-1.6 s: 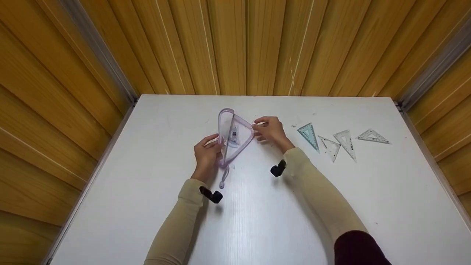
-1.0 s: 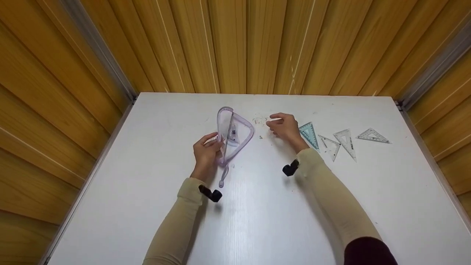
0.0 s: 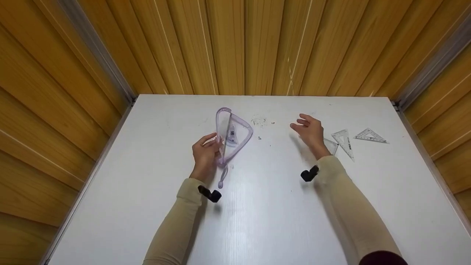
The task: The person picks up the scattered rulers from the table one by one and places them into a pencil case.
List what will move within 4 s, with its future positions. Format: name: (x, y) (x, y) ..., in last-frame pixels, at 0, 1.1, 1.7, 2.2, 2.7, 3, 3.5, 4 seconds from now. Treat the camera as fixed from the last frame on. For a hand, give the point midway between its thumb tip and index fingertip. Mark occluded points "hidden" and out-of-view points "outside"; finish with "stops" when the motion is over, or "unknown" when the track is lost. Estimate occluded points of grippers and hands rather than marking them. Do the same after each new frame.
right hand: (299, 122) (314, 132) (316, 136) stops

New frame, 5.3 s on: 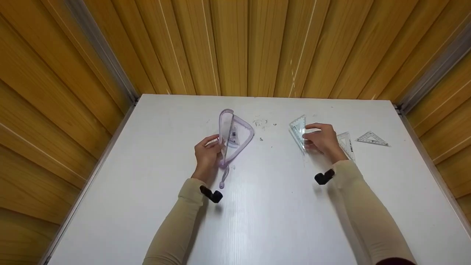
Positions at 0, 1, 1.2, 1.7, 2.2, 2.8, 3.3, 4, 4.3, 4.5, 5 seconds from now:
teal triangle ruler: (298, 131) (282, 128) (278, 127) (269, 126) (260, 125) (250, 124) (241, 127) (235, 129) (233, 131) stops
right hand: (308, 134) (292, 130) (289, 130) (279, 129) (270, 128) (258, 129) (249, 132) (242, 134) (240, 136) (239, 137) (236, 138)

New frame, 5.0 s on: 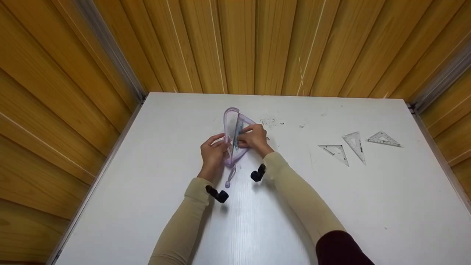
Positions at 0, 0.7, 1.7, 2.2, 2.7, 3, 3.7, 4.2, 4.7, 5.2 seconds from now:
right hand: (243, 137) (244, 136) (246, 133) (246, 127) (253, 122) (260, 120) (278, 118) (293, 121) (321, 127) (339, 137)

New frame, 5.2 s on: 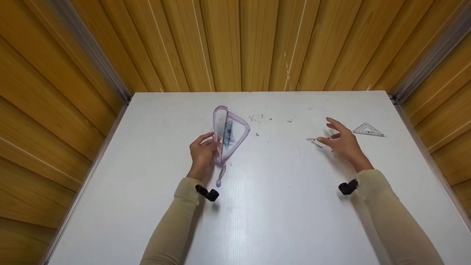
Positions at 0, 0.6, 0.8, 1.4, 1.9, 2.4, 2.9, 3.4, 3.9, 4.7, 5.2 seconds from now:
clear triangle ruler with black dots: (316, 141) (316, 141) (316, 141) (321, 142) (321, 142) (321, 142) (321, 142) (322, 141) (323, 138) (325, 135) (324, 132)
right hand: (326, 130) (331, 139) (331, 141) (330, 143) (332, 143) (332, 144) (332, 144) (333, 144) (336, 141) (336, 139) (334, 135)

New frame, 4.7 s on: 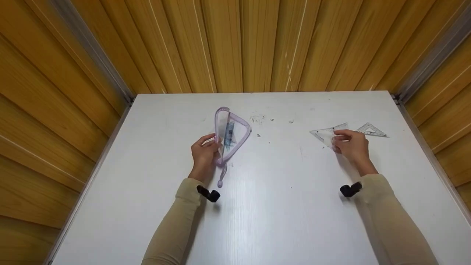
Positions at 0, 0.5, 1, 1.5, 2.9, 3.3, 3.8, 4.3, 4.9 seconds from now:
clear triangle ruler with black dots: (325, 135) (325, 133) (319, 129) (313, 126) (283, 120) (276, 120) (265, 120) (253, 120) (241, 123)
right hand: (338, 139) (336, 136) (331, 132) (325, 129) (294, 122) (287, 122) (275, 122) (264, 124) (251, 127)

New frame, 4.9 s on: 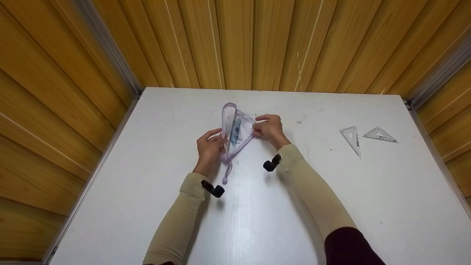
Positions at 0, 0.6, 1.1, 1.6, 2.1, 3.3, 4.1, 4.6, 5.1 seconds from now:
clear triangle ruler with black dots: (248, 121) (241, 125) (238, 127) (238, 128) stops
right hand: (258, 125) (250, 128) (245, 130) (245, 132) (244, 132) (245, 126) (256, 118) (269, 115) (284, 114)

